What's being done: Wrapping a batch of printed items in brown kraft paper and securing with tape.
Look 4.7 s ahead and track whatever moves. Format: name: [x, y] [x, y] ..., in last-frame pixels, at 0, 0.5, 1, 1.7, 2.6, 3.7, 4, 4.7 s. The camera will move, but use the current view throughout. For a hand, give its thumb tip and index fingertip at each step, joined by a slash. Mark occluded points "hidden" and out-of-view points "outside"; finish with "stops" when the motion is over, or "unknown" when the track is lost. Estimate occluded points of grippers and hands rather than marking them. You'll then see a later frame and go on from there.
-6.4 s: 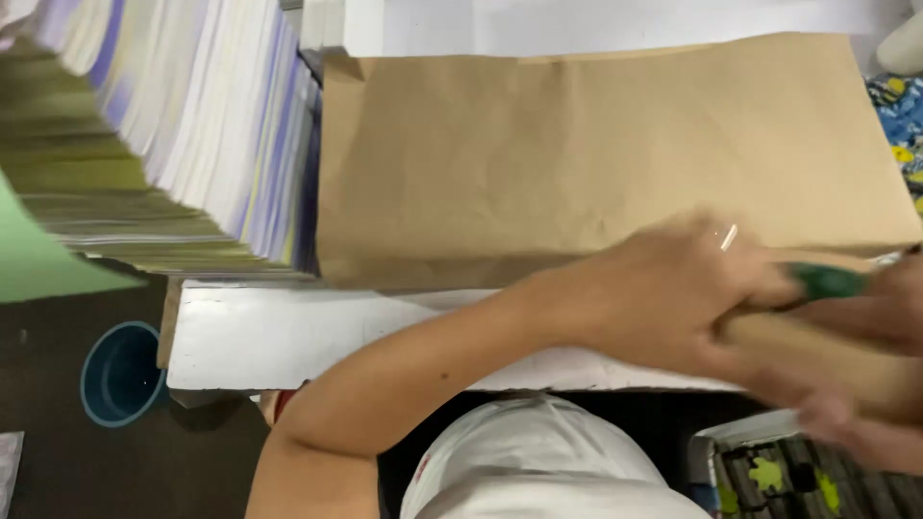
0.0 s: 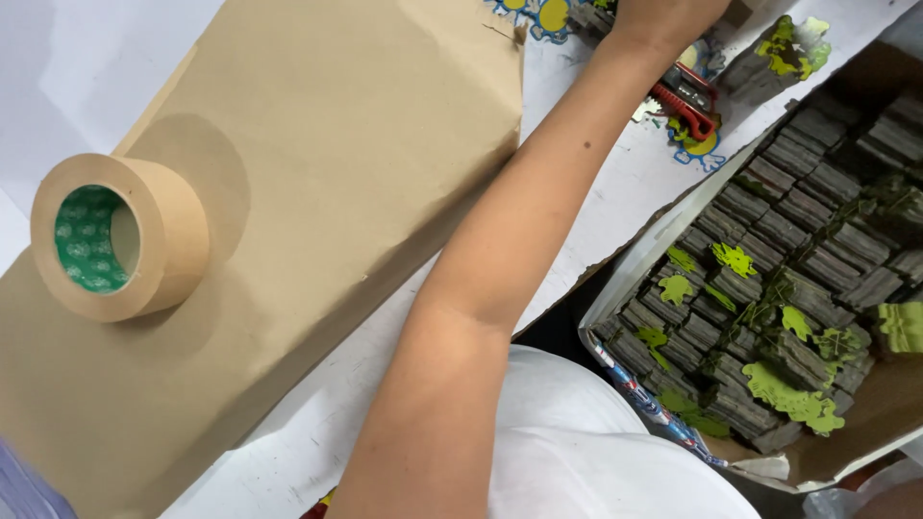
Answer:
kraft paper wrapped package: [281, 238] [281, 238] [281, 238] [369, 156] [374, 154] [367, 140] [368, 171] [393, 139]
strip of brown tape: hidden [731, 349] [685, 282] [652, 259] hidden [650, 238] [754, 252] [511, 29]

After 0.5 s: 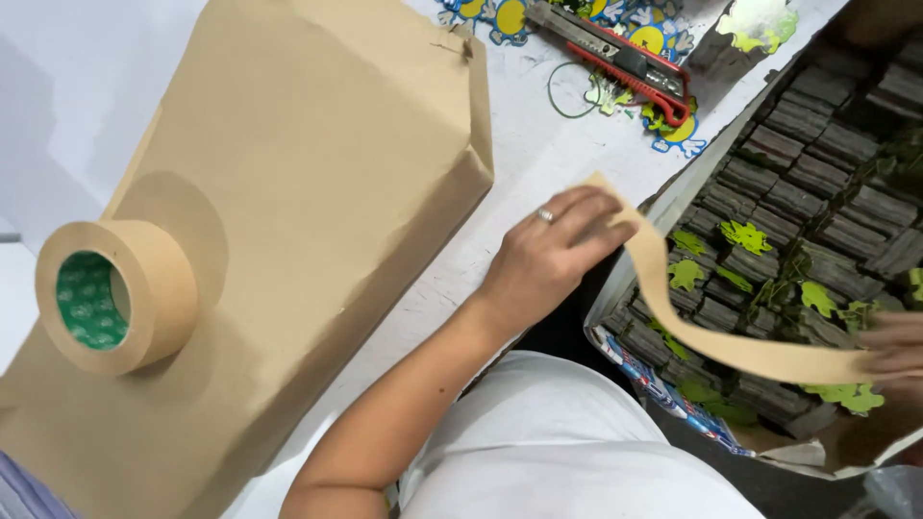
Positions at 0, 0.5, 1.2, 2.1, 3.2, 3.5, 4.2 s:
kraft paper wrapped package: [267, 252] [267, 252] [324, 201] [338, 194] [329, 184] [330, 213] [351, 178]
strip of brown tape: [692, 334] [663, 270] [633, 250] hidden [623, 231] [718, 233] [443, 63]
left hand: [597, 245]/[630, 221] [581, 267]/[624, 228] [441, 118]/[471, 55] [470, 28]/[474, 29] [471, 11]/[448, 25] [467, 3]/[428, 22] [463, 17]/[458, 17]

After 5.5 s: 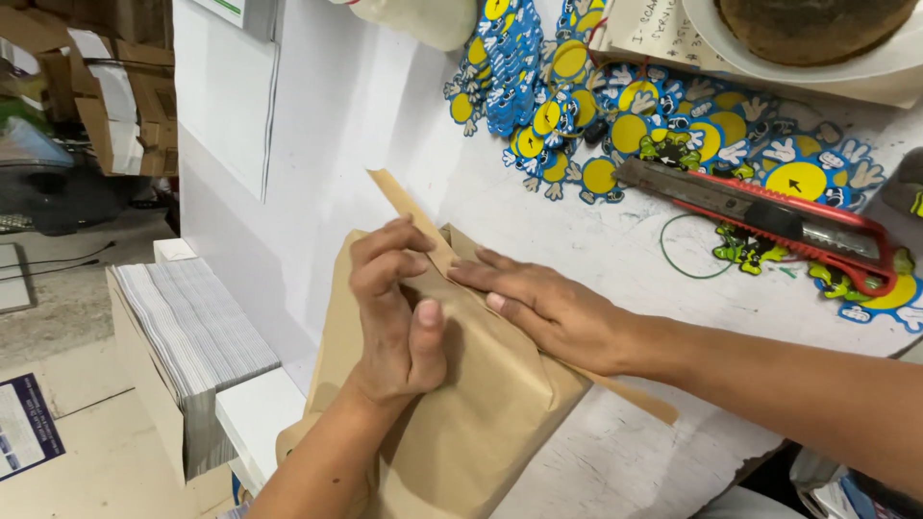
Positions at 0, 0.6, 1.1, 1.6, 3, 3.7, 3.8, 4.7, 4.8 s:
kraft paper wrapped package: [447, 404] [450, 406] [446, 409] [433, 426] [411, 453] [406, 486] [404, 485] [447, 402] [438, 383]
strip of brown tape: [505, 306] [502, 329] [508, 316] [514, 320] [501, 335] [478, 332] [472, 323] [472, 299] [470, 291]
left hand: [442, 301]/[428, 268] [414, 307]/[384, 256] [405, 307]/[376, 244] [417, 303]/[378, 232] [428, 302]/[407, 220] [421, 302]/[399, 225] [420, 304]/[399, 225] [413, 305]/[382, 229] [398, 314]/[360, 238]
right hand: [490, 306]/[455, 277] [441, 287]/[413, 253] [372, 255]/[348, 250] [371, 265]/[342, 235] [473, 299]/[436, 275] [540, 439]/[504, 329] [541, 436]/[493, 323] [526, 460]/[497, 319] [529, 465]/[498, 323]

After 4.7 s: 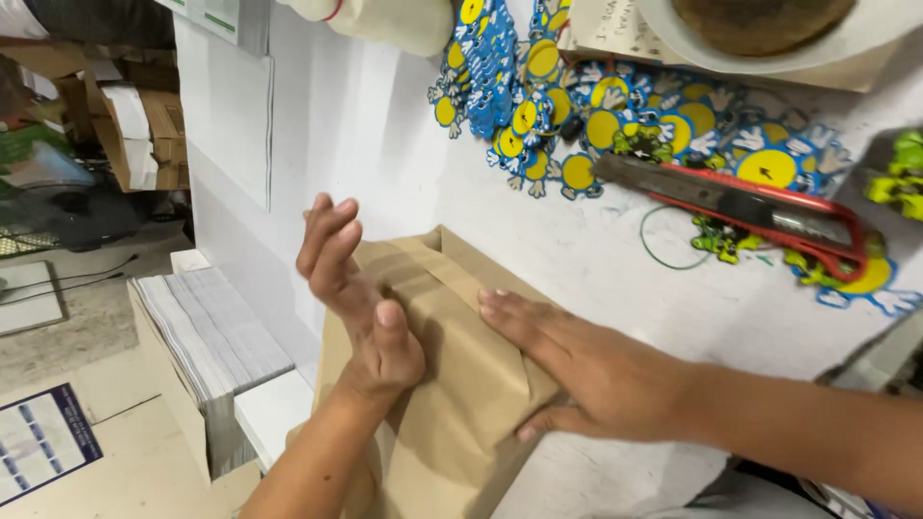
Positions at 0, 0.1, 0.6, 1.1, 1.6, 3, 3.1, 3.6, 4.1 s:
kraft paper wrapped package: [440, 389] [430, 370] [406, 380] [418, 375] [426, 387] [468, 376] [470, 375] [462, 384] [475, 373]
strip of brown tape: [461, 285] [455, 274] [396, 285] [385, 264] [421, 272] [500, 302] stops
left hand: [398, 294]/[362, 219] [383, 303]/[341, 231] [369, 315]/[340, 239] [357, 314]/[332, 234] [372, 300]/[358, 213] [437, 323]/[447, 312] [445, 329]/[445, 324] [370, 234]/[390, 260] [441, 298]/[451, 289]
right hand: [527, 444]/[487, 304] [529, 448]/[489, 308] [461, 321]/[434, 284] [415, 277]/[407, 261] [484, 329]/[451, 285] [579, 486]/[543, 451] [578, 486]/[540, 447] [583, 486]/[545, 449] [594, 484]/[549, 444]

